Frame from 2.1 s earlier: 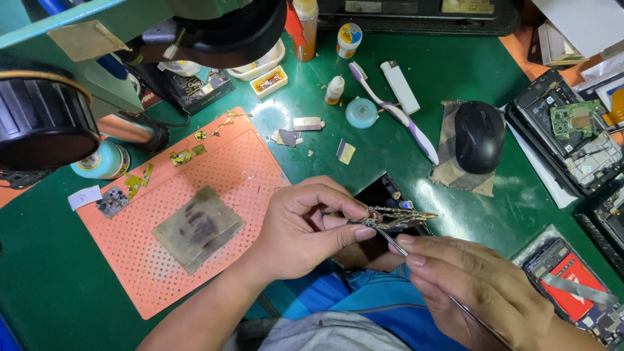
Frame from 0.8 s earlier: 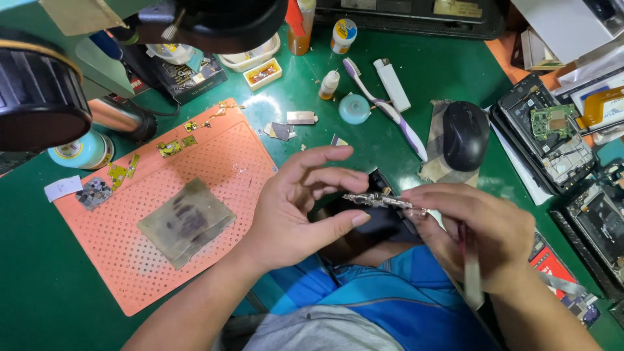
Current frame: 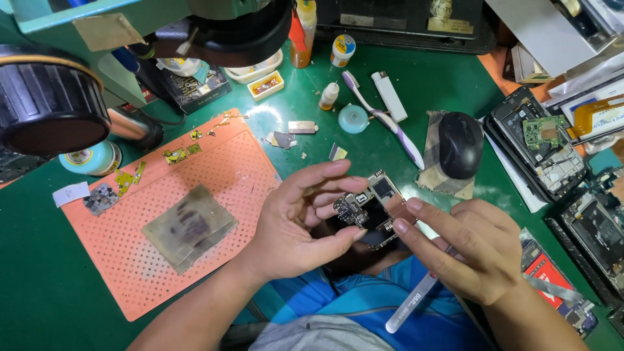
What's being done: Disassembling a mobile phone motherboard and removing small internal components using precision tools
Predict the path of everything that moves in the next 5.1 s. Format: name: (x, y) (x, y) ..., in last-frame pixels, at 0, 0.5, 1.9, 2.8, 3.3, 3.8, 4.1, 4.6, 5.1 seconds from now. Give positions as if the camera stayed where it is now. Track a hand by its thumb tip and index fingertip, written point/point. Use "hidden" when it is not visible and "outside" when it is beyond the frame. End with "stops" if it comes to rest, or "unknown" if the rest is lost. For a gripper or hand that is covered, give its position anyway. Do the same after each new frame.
phone motherboard: (376, 205) (371, 207) (360, 250) (363, 250) (362, 249) (410, 204) (399, 203) (398, 235) (394, 245)
metal tweezers: (419, 291) (401, 295) (402, 312) (384, 314) (377, 311) (431, 250) (458, 220) (456, 245) (446, 284)
left hand: (361, 234)/(345, 168) (349, 218)/(339, 157) (353, 236)/(396, 207) (359, 238)/(396, 205) (362, 240)/(393, 209) (367, 227)/(377, 204) (367, 223)/(369, 209) (362, 233)/(372, 226) (365, 242)/(367, 230)
right hand: (424, 233)/(402, 224) (415, 236)/(387, 232) (371, 267)/(384, 249) (379, 272)/(377, 246) (379, 273)/(374, 242) (418, 217)/(402, 204) (407, 214)/(390, 203) (406, 237)/(387, 213) (399, 229)/(392, 224)

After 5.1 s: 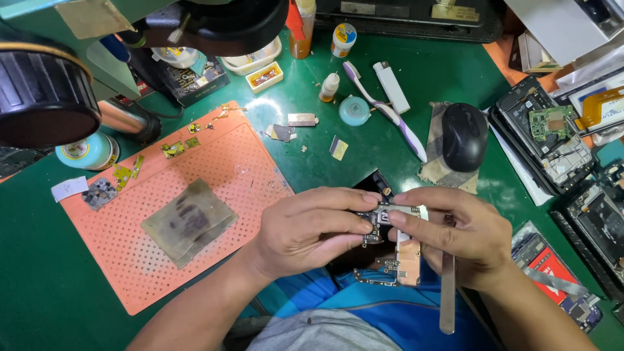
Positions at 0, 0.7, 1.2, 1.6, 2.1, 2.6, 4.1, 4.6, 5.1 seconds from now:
phone motherboard: (395, 239) (400, 195) (389, 183) (331, 224) (182, 233) (149, 252) (170, 217) stops
metal tweezers: (448, 278) (461, 223) (476, 182) (419, 178) (438, 175) (432, 183) (432, 197) stops
left hand: (365, 236)/(367, 223) (372, 229)/(374, 190) (361, 208)/(361, 168) (289, 223)/(296, 220) (182, 243)/(172, 229) (178, 261)/(158, 235) (184, 231)/(159, 156) stops
right hand: (400, 223)/(393, 218) (404, 221)/(391, 193) (460, 207)/(458, 154) (430, 205)/(434, 188) (429, 190)/(437, 177) (417, 191)/(425, 175) (209, 234)/(220, 199) (216, 233)/(228, 202) (211, 242)/(223, 200)

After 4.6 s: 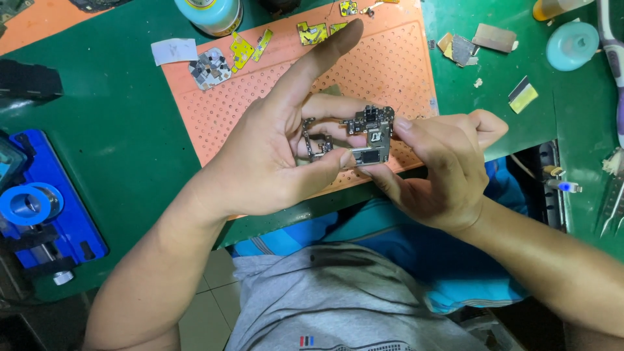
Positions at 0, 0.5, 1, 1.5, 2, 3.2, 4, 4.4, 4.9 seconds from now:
phone motherboard: (356, 137) (354, 139) (354, 141) (352, 140) (344, 144) (316, 133) (331, 137) (314, 127) (314, 127)
white cardboard tool box: hidden hidden hidden hidden hidden outside outside (594, 138) outside
left hand: (352, 159)/(347, 32) (356, 159)/(342, 34) (360, 161)/(346, 33) (362, 166)/(343, 35) (365, 178)/(355, 36) (361, 147)/(370, 104) (362, 143)/(386, 139) (500, 219)/(531, 206) (606, 192)/outside
right hand: (363, 164)/(400, 128) (368, 177)/(397, 124) (361, 169)/(399, 129) (366, 176)/(396, 129) (369, 174)/(394, 127) outside outside outside outside

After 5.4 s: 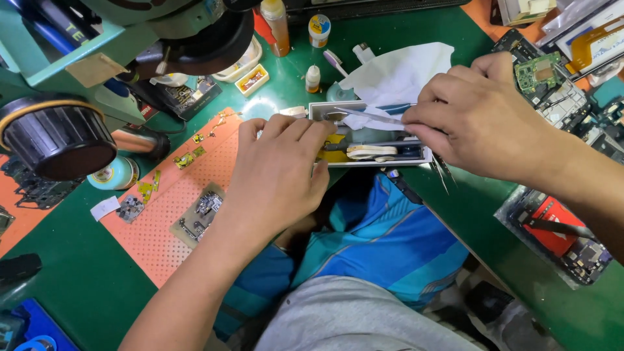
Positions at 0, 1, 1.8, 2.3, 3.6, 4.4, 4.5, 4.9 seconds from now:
white cardboard tool box: (371, 135) (379, 127) (372, 134) (388, 130) (353, 137) (340, 142) stops
white tissue: (400, 80) (402, 83) (403, 80) (443, 74) (430, 93) (356, 116) (351, 121) (347, 104)
grey rotary grinding pen: (366, 145) (157, 221) (168, 217) stops
silver precision knife: hidden hidden hidden (380, 99) (359, 102) (261, 146) (267, 136) (300, 139)
blue-handled blade tool: (392, 109) (410, 105) (458, 101) (509, 96) (400, 132) (352, 148) (346, 150) (323, 158)
left hand: (325, 163)/(332, 128) (131, 251)/(129, 248) (295, 141)/(307, 149) (328, 112)/(334, 119) (315, 102)/(325, 100) (226, 179)/(234, 172) (241, 182)/(252, 177) (271, 184)/(282, 196)
right hand: (407, 121)/(408, 121) (413, 172)/(420, 132) (411, 115)/(417, 109) (476, 100)/(477, 78) (447, 125)/(443, 119) (371, 151)/(371, 126) (379, 125)/(374, 104) (388, 94)/(376, 89)

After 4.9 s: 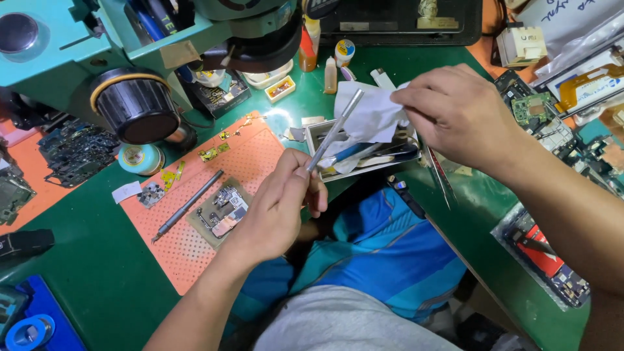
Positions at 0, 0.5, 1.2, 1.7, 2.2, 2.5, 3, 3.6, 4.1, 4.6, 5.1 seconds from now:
white cardboard tool box: (363, 147) (341, 148) (451, 65) (510, 20) hidden hidden hidden hidden hidden hidden hidden
white tissue: (369, 112) (343, 146) hidden hidden hidden hidden hidden hidden hidden hidden hidden
grey rotary grinding pen: (188, 205) (188, 205) (188, 205) (188, 205) (188, 205) (188, 205) (188, 205) (183, 201) (241, 226) (347, 119) (340, 129)
silver precision knife: (333, 132) (329, 131) (244, 214) (196, 254) (198, 242) (192, 210) (285, 252) (304, 212) (293, 256) (362, 155) (361, 202)
purple and white toothbrush: (348, 75) (348, 75) (348, 75) (348, 75) (348, 75) (373, 102) (382, 99) stops
left hand: (302, 170)/(309, 184) (347, 187)/(325, 164) (287, 238)/(276, 225) (226, 263)/(224, 269) (214, 261)/(206, 258) (211, 227)/(172, 235) (253, 268)/(250, 259) (173, 217)/(166, 213) (225, 226)/(220, 229) (216, 226)/(192, 200) (219, 228)/(204, 196)
right hand: (404, 107)/(395, 102) (358, 140)/(349, 135) unknown

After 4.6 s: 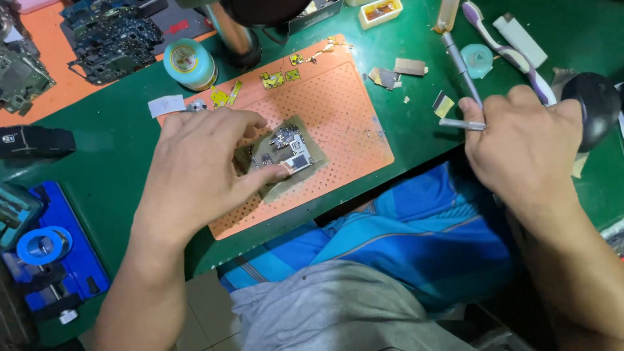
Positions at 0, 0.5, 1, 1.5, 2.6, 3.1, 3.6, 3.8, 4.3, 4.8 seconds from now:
phone motherboard: (285, 151) (285, 156) (274, 155) (278, 135) (282, 156) (292, 161) (284, 159) stops
grey rotary grinding pen: (463, 73) (446, 85) (446, 85) (446, 85) (446, 85) (446, 85) (446, 85) (446, 85) (446, 85) hidden
silver precision knife: (466, 125) (485, 186) (392, 179) (380, 198) outside (579, 114) (502, 97) (499, 100) (457, 113) (387, 78)
left hand: (286, 175)/(262, 136) (283, 178)/(272, 134) (280, 176)/(261, 131) (325, 190)/(321, 187) (284, 182)/(275, 142) (298, 194)/(289, 141) (282, 190)/(286, 134) (284, 190)/(287, 132) (298, 178)/(298, 143) (286, 161)/(279, 146)
right hand: (466, 102)/(492, 121) (445, 148)/(430, 147) (396, 182)/(369, 171) (371, 204)/(347, 189) outside (544, 125)/(550, 108) (489, 108)/(498, 112) (483, 111)/(493, 102) (451, 121)/(450, 98) (384, 85)/(388, 81)

